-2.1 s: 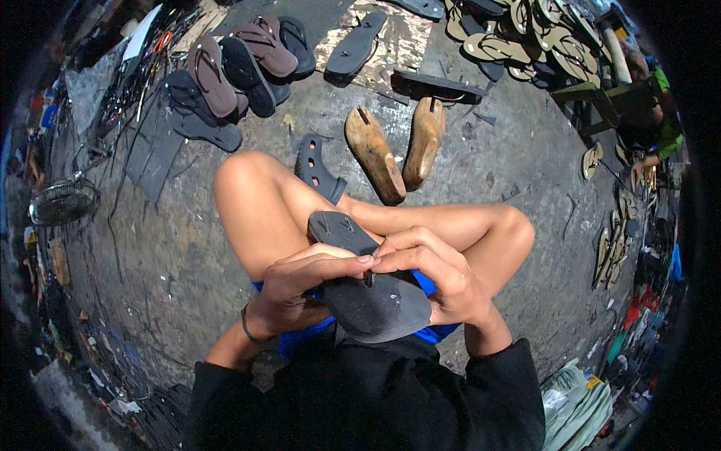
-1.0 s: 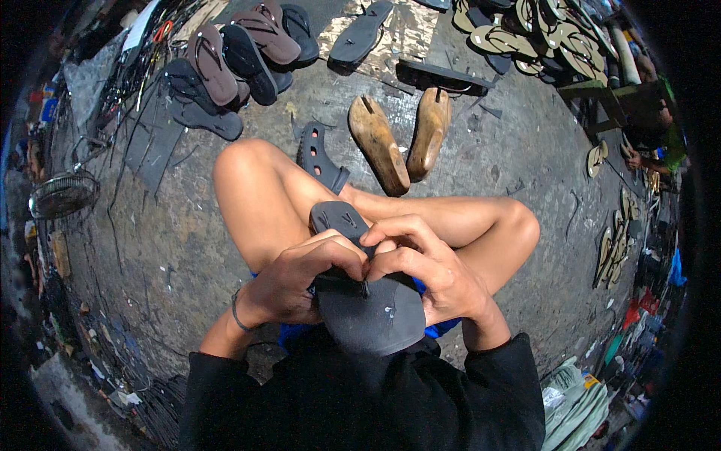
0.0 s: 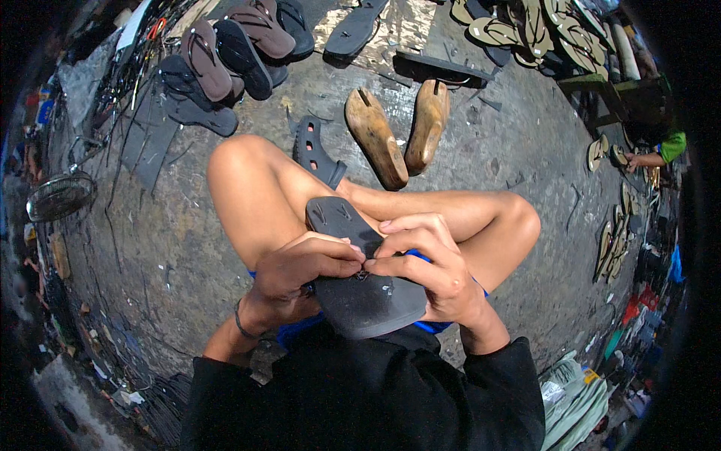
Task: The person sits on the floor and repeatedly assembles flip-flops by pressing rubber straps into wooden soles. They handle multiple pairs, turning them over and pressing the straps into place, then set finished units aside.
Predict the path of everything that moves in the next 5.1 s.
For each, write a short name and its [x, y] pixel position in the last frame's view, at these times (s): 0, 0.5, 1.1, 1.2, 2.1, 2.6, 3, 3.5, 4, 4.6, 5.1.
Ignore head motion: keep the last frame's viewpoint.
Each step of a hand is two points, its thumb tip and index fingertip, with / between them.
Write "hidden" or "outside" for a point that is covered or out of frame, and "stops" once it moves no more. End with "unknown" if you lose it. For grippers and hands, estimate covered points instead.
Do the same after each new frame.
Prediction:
brown flip-flop with dark underside: [358, 274] [343, 255] [312, 197] [299, 180] [302, 208] [343, 207] [311, 198] [357, 264] [352, 207] [414, 281] [425, 259]
wooden shoe last: [426, 125] [431, 123] [416, 226] [386, 271] [309, 210] [339, 221] [309, 211] [341, 280] [355, 244] [441, 316] [441, 310]
left hand: [349, 295]/[355, 266] [340, 238]/[334, 200] [305, 185]/[336, 171] [288, 180]/[332, 157] [260, 197]/[322, 167] [299, 263]/[334, 187] [267, 237]/[306, 182] [291, 350]/[349, 325] [358, 358]/[374, 295] [383, 319]/[378, 333] [392, 316]/[403, 294]
right hand: [385, 293]/[375, 269] [415, 134]/[443, 119] [487, 292]/[423, 253] [445, 320]/[416, 276] [325, 267]/[351, 217] [336, 279]/[357, 200] [343, 289]/[373, 217] [389, 316]/[360, 319] [413, 299]/[392, 227] [484, 346]/[448, 281] [476, 343]/[433, 276]

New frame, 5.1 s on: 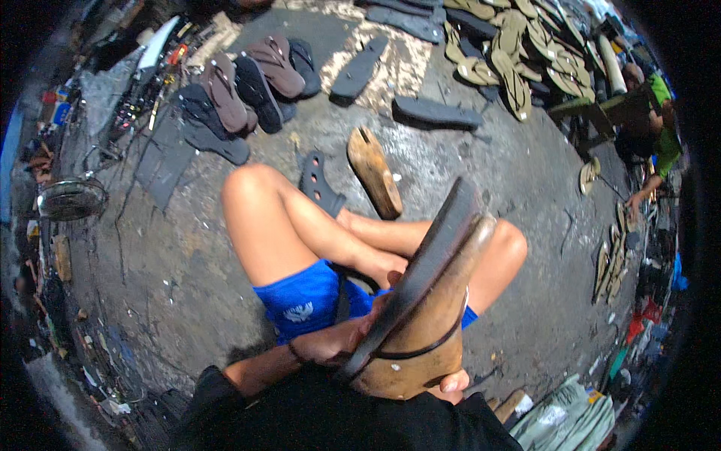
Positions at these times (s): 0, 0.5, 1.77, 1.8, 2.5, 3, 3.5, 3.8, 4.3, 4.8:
brown flip-flop with dark underside: [413, 276] [345, 260] [300, 60] [299, 51] [310, 57] stops
brown flip-flop with dark underside: [437, 113] [437, 113] [431, 113] [432, 111] [354, 197] [321, 260] [318, 257] [314, 231] [349, 278] [300, 209]
wooden shoe last: [428, 321] [374, 277] [408, 149] [408, 149] [408, 149] [408, 149] [408, 149] [408, 149] [410, 149] [352, 275]
left hand: [384, 331]/[397, 314] [327, 232]/[352, 224] [298, 71]/[307, 75] [286, 56]/[296, 63] [334, 221]/[336, 163] [323, 285]/[317, 253] [317, 281]/[317, 255] [297, 241]/[259, 201] [365, 292]/[376, 259] [287, 203]/[319, 187]
right hand: [461, 349]/[419, 289] [368, 311]/[388, 277] [421, 136]/[422, 123] [420, 134]/[420, 121] [374, 208]/[375, 170] [357, 297]/[328, 252] [353, 287]/[333, 257] [351, 228]/[340, 162] [415, 157]/[413, 158] [380, 325]/[388, 287]

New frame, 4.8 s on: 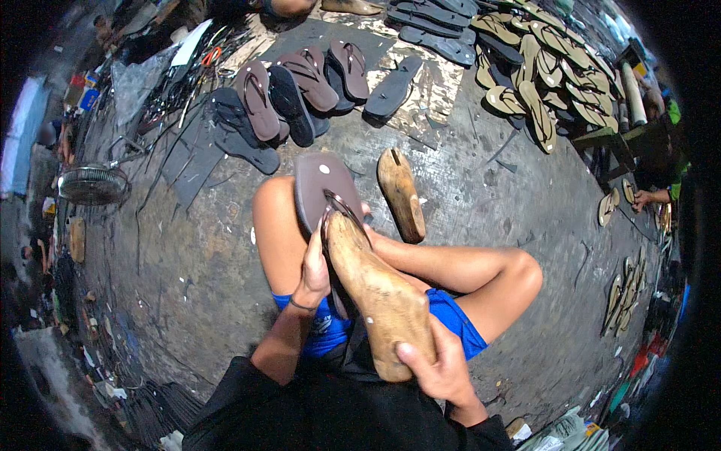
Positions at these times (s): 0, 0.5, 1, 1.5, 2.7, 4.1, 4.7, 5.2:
brown flip-flop with dark underside: [332, 225] [316, 246] [353, 208] [390, 213] [396, 230] [361, 218] [345, 211] [337, 243]
wooden shoe last: [377, 295] [380, 299] [439, 179] [439, 179] [439, 179] [439, 179] [438, 213] [348, 253]
left hand: [318, 216]/[351, 203] [296, 226]/[342, 214] [366, 201]/[377, 199] [413, 210]/[367, 168] [386, 255]/[366, 198] [354, 198]/[379, 197] [334, 187]/[360, 174] [301, 229]/[357, 209]
right hand: [398, 346]/[409, 310] [410, 347]/[425, 306] [425, 215]/[430, 202] [407, 238]/[406, 246] [409, 212]/[424, 191] [373, 209]/[383, 184] [454, 252]/[445, 228] [358, 305]/[385, 262]

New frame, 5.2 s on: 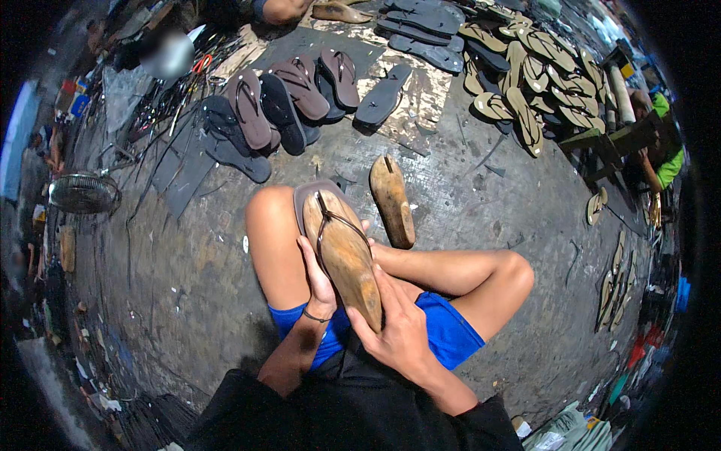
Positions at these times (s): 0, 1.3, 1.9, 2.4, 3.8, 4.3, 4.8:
brown flip-flop with dark underside: [332, 250] [331, 237] [359, 295] [340, 223] [425, 314] [428, 261] [385, 249]
wooden shoe last: [344, 259] [331, 244] [340, 308] [340, 237] [444, 344] [423, 310] [402, 287]
left hand: [295, 237]/[351, 217] [300, 253]/[327, 227] [309, 327]/[349, 271] [352, 309]/[328, 216] [376, 362]/[379, 380] [377, 325]/[387, 275] [351, 315]/[347, 251]
right hand: [356, 310]/[381, 267] [346, 323]/[374, 265] [373, 341]/[347, 326] [384, 346]/[402, 270] [471, 385]/[438, 321] [421, 336]/[442, 261] [385, 317]/[417, 254]

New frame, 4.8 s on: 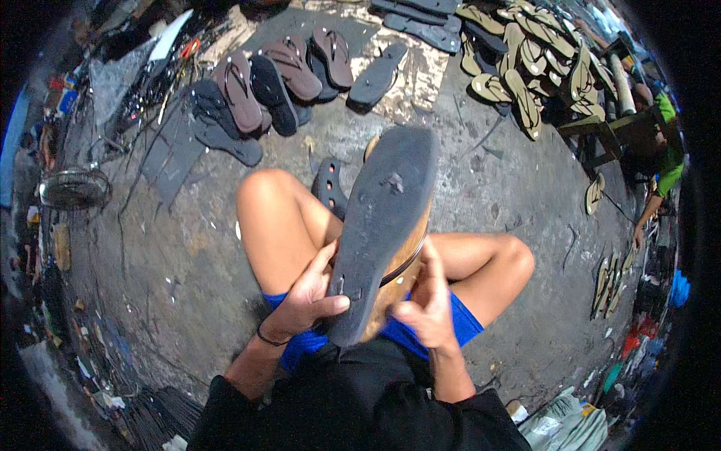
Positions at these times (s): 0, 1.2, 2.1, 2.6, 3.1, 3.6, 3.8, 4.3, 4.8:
brown flip-flop with dark underside: [382, 231] [389, 230] [333, 53] stops
brown flip-flop with dark underside: [377, 76] [377, 76] [372, 73] [423, 183] [380, 290] [371, 290] [373, 289] [368, 286] [354, 299]
wooden shoe last: [400, 271] [451, 165] stops
wooden shoe last: [372, 148] [372, 148] [372, 148] [372, 148] [372, 148] [372, 148] [372, 148] [372, 148] [386, 177]
left hand: [348, 301]/[343, 234] [389, 200]/[418, 209] [352, 93]/[351, 99] [367, 201]/[349, 153] [354, 316]/[371, 284] [355, 319]/[368, 278] [351, 318]/[364, 282] [351, 310]/[358, 286] [343, 303]/[360, 280]
right hand: [384, 303]/[415, 236] [413, 171]/[417, 161] [415, 178]/[426, 165] [429, 212]/[429, 183] [387, 315]/[384, 279] [382, 314]/[385, 277] [386, 308]/[382, 273] [376, 314]/[375, 281] [383, 209]/[406, 180]

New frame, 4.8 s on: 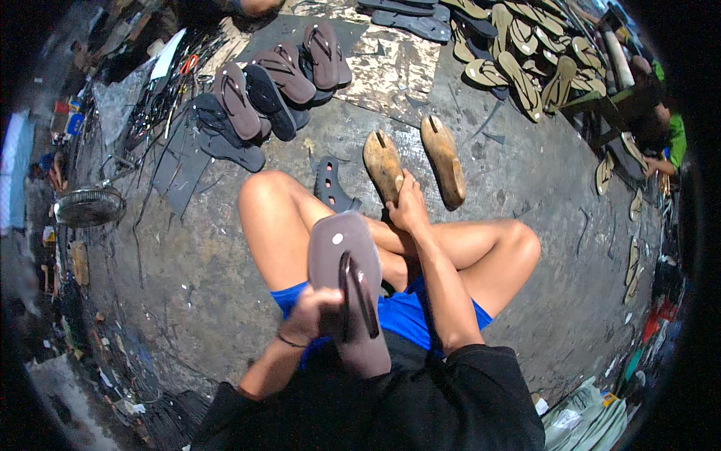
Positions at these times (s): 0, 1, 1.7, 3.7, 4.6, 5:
brown flip-flop with dark underside: [348, 293] [317, 252] [332, 188] [417, 299] [353, 268] [333, 217]
wooden shoe last: [384, 173] [329, 252] [340, 194] [438, 327] [382, 282] [416, 174]
left hand: [341, 298]/[360, 275] [286, 251]/[333, 230] [361, 229]/[328, 186] [379, 342]/[382, 354] [336, 236]/[368, 229] [297, 177]/[360, 160]
right hand: [385, 205]/[406, 174] [348, 303]/[369, 258] [351, 261]/[383, 203] [490, 351]/[447, 308] [383, 312]/[398, 276] [419, 190]/[437, 174]

